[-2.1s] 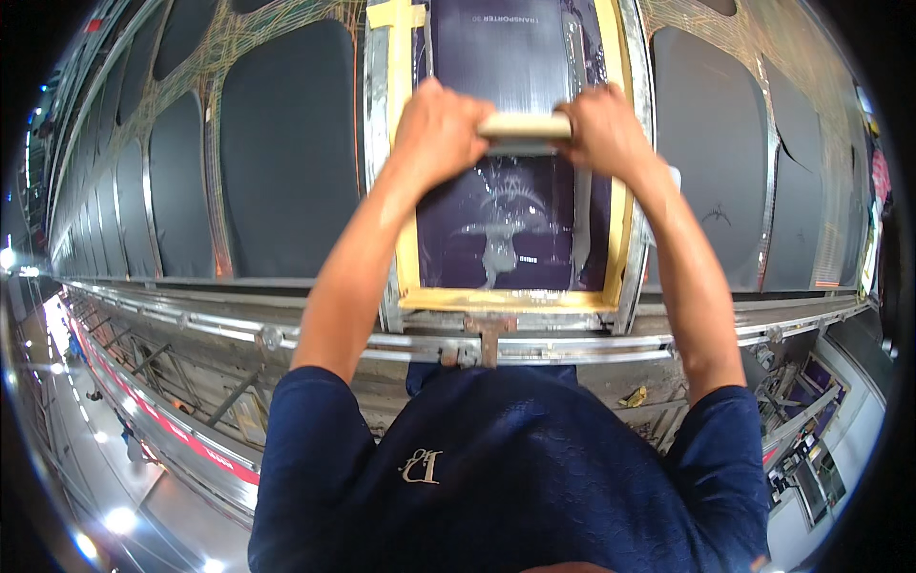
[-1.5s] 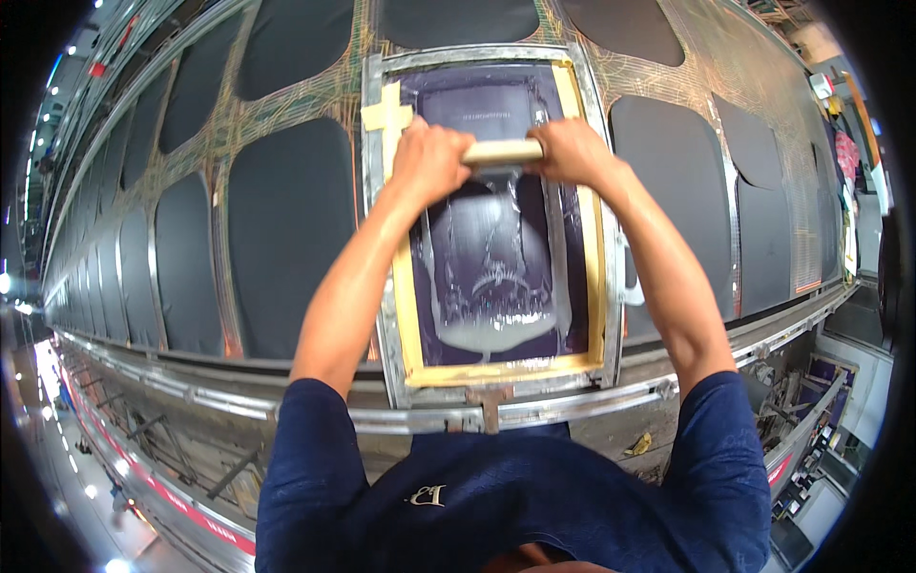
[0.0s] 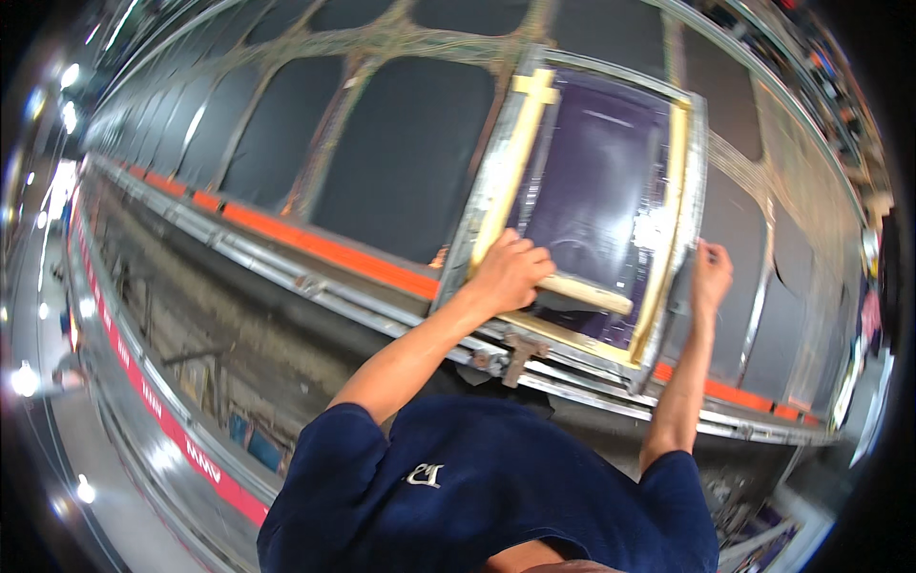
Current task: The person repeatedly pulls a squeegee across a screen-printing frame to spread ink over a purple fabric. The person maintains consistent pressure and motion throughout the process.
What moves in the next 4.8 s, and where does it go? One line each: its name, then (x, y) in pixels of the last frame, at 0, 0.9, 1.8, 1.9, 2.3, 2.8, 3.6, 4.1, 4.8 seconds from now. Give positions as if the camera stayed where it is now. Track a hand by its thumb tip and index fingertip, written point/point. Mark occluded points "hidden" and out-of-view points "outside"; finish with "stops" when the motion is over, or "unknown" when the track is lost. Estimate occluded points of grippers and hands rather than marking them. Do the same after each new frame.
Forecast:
wooden-handled squeegee: (570, 288) (364, 255) (458, 59) (450, 74) (386, 228) (454, 60) (387, 225) (380, 234) (243, 220)
metal printing frame with purple screen: (590, 208) (417, 162) (422, 161) (422, 161) (422, 161) (422, 161) (422, 161) (429, 161) (293, 137)
left hand: (528, 286)/(545, 272) (339, 243)/(348, 233) (433, 69)/(436, 56) (425, 84)/(427, 73) (354, 226)/(364, 213) (427, 68)/(433, 56) (354, 220)/(363, 210) (350, 234)/(357, 218) (232, 216)/(234, 207)
right hand: (701, 242)/(702, 249) (527, 187)/(535, 195) (475, 74)/(485, 66) (469, 90)/(479, 81) (415, 239)/(415, 230) (475, 76)/(482, 66) (408, 239)/(415, 223) (544, 180)/(553, 193) (359, 136)/(372, 145)

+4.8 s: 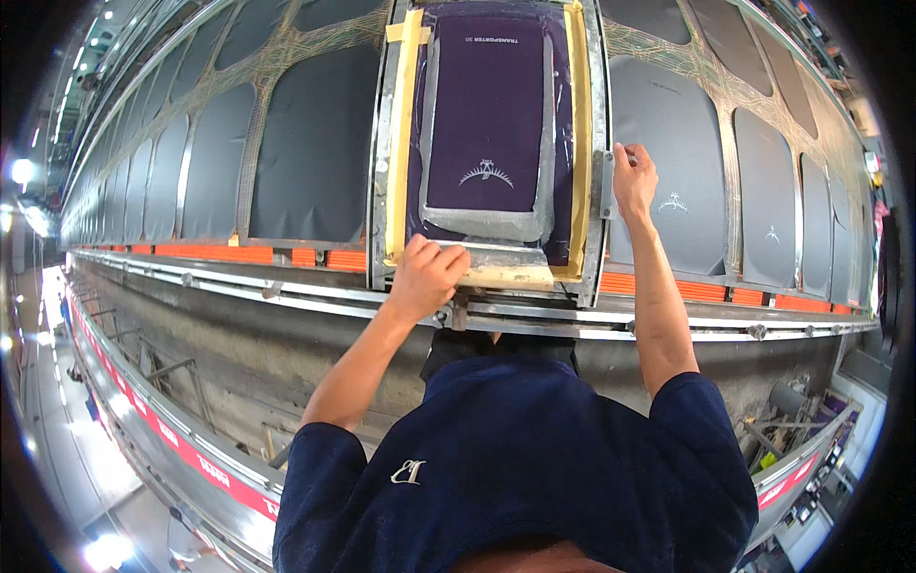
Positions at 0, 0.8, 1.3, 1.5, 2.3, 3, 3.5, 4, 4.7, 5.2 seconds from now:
wooden-handled squeegee: (490, 274) (503, 24) (505, 95) (500, 206) (502, 18) (498, 224) (478, 228) (303, 240) (330, 64) (334, 53)
metal printing frame with purple screen: (491, 140) (494, 141) (494, 141) (494, 141) (494, 141) (494, 141) (484, 137) (320, 144) (330, 144) (330, 144)
left hand: (452, 271)/(463, 258) (478, 38)/(473, 25) (479, 106)/(478, 94) (461, 210)/(470, 195) (482, 31)/(474, 18) (453, 235)/(467, 215) (433, 238)/(445, 220) (281, 250)/(282, 237) (314, 77)/(310, 69) (315, 68)/(315, 60)
right hand: (617, 145)/(620, 153) (522, 35)/(531, 18) (535, 110)/(538, 96) (537, 214)/(530, 194) (525, 34)/(531, 24) (545, 192)/(560, 170) (626, 136)/(634, 150) (418, 123)/(434, 130) (332, 59)/(349, 42) (352, 59)/(358, 49)

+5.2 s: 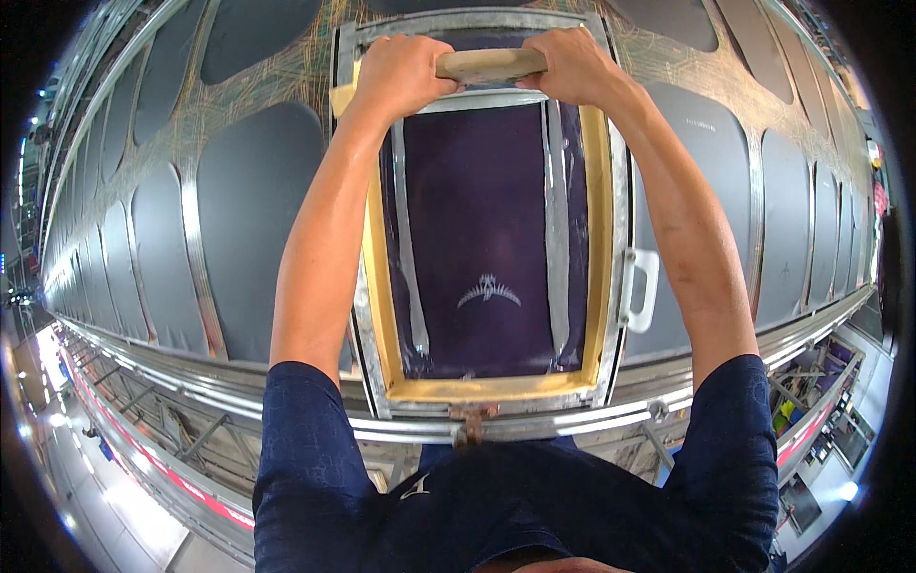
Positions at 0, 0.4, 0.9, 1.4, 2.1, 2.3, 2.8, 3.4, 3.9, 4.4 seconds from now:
wooden-handled squeegee: (488, 64) (506, 335) (485, 54) (493, 105) (505, 342) (498, 348) (294, 378) (257, 177) (253, 99) (282, 340)
metal printing frame with purple screen: (485, 215) (485, 215) (485, 215) (485, 215) (488, 220) (491, 213) (269, 250) (280, 234) stops
left hand: (455, 87)/(449, 71) (461, 343)/(469, 328) (455, 81)/(444, 61) (461, 127)/(452, 111) (464, 350)/(469, 335) (450, 355)/(460, 340) (273, 379)/(270, 374) (233, 192)/(232, 177) (236, 125)/(236, 109) (263, 341)/(259, 333)
right hand: (524, 82)/(528, 65) (543, 330)/(540, 321) (522, 73)/(530, 56) (532, 122)/(533, 99) (641, 216)/(646, 218) (658, 212)/(660, 220) (394, 222)/(409, 224) (324, 181)/(348, 154) (271, 106)/(283, 87) (315, 343)/(300, 332)

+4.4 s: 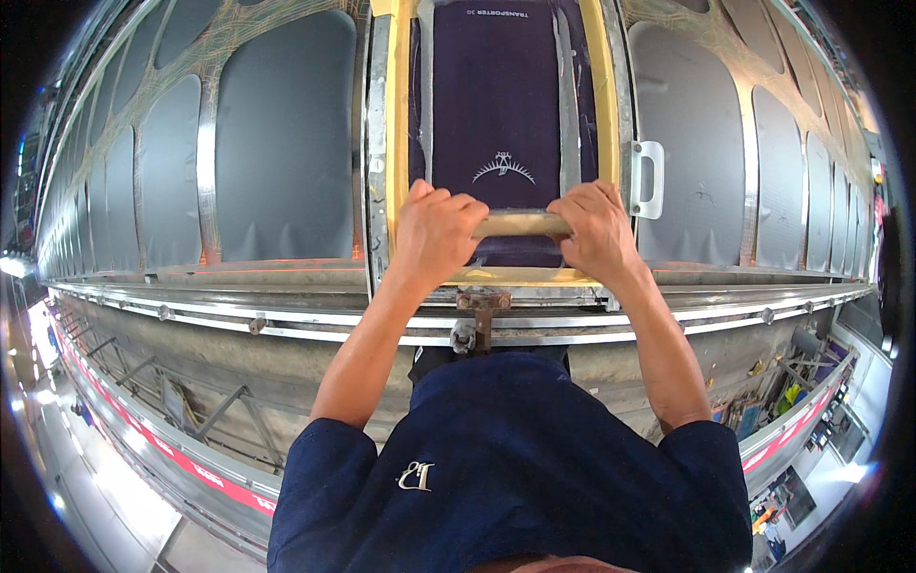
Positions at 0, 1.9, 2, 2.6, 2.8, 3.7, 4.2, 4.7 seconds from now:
wooden-handled squeegee: (518, 225) (498, 228) (484, 229) (287, 282) (280, 239) (288, 37) (283, 220) outside
metal printing frame with purple screen: (499, 117) (489, 114) (475, 113) (288, 148) (294, 145) stops
left hand: (479, 230)/(480, 217) (450, 240)/(457, 218) (435, 239)/(443, 218) (263, 283)/(266, 274) (258, 237)/(259, 231) (268, 63)/(268, 47) (255, 221)/(257, 211) (274, 22)/(274, 9)
right hand: (566, 228)/(556, 212) (645, 116)/(650, 130) (634, 114)/(640, 128) (411, 112)/(427, 120) (415, 123)/(432, 129) (305, 48)/(321, 32) (313, 219)/(308, 209) (317, 5)/outside

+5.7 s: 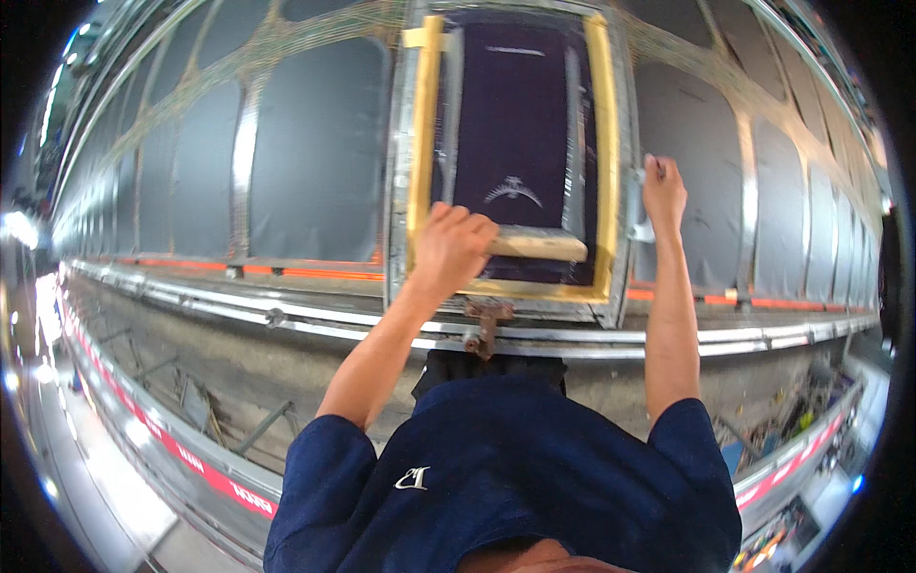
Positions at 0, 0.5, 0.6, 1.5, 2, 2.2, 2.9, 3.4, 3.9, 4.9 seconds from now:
wooden-handled squeegee: (521, 245) (427, 233) (359, 231) (329, 67) (336, 35) (325, 92) (327, 52) (335, 44) (310, 230) (196, 265)
metal printing frame with purple screen: (512, 152) (430, 137) (368, 143) (336, 149) (336, 149) (336, 149) (336, 149) (336, 149) (336, 149) (221, 168)
left hand: (478, 249)/(492, 231) (389, 241)/(393, 226) (332, 237)/(334, 225) (305, 83)/(307, 71) (318, 54)/(317, 40) (305, 107)/(302, 97) (310, 66)/(305, 57) (314, 61)/(313, 47) (294, 238)/(287, 227) (188, 266)/(187, 260)
right hand: (650, 161)/(654, 163) (564, 138)/(572, 146) (498, 133)/(508, 141) (362, 55)/(385, 44) (355, 45)/(364, 31) (343, 101)/(351, 87) (351, 57)/(357, 44) (353, 55)/(361, 41) (332, 207)/(352, 185) (267, 150)/(278, 155)

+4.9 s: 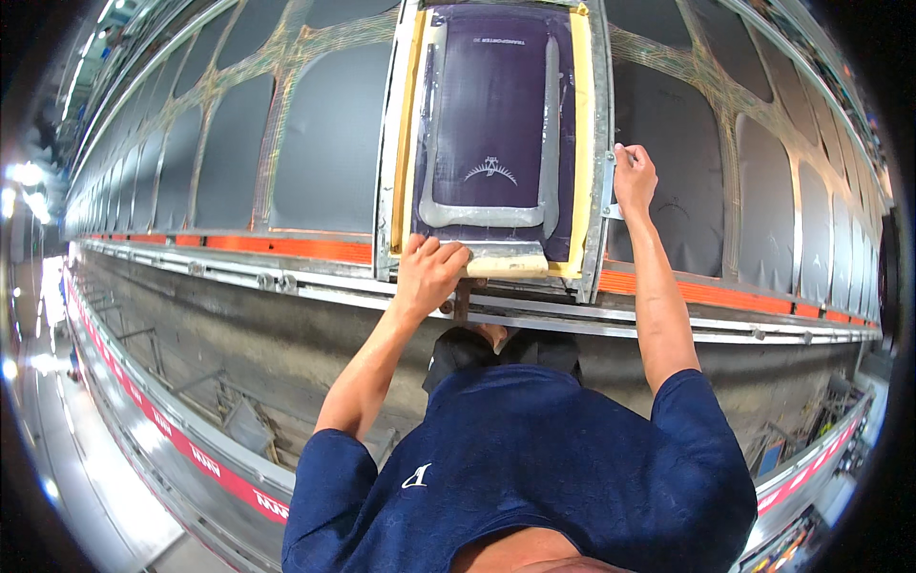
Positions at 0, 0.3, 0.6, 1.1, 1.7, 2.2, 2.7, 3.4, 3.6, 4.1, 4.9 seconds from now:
wooden-handled squeegee: (484, 264) (495, 184) (505, 52) (508, 38) (500, 195) (510, 20) (507, 122) (491, 224) (415, 208) (316, 244) (361, 31)
metal printing frame with purple screen: (494, 139) (497, 143) (497, 144) (497, 144) (497, 144) (497, 144) (497, 144) (505, 139) (426, 127) (346, 142) (343, 128)
left hand: (457, 262)/(464, 254) (459, 180)/(473, 171) (479, 57)/(481, 47) (486, 50)/(481, 33) (463, 190)/(469, 179) (491, 31)/(486, 15) (477, 132)/(472, 117) (451, 221)/(457, 214) (378, 214)/(384, 203) (299, 241)/(301, 235) (343, 46)/(342, 35)
right hand: (616, 147)/(618, 157) (613, 159)/(620, 167) (560, 54)/(570, 43) (529, 52)/(536, 43) (532, 205)/(532, 188) (530, 36)/(537, 26) (532, 140)/(536, 127) (633, 144)/(635, 156) (554, 128)/(556, 142) (451, 128)/(462, 136) (373, 38)/(382, 27)

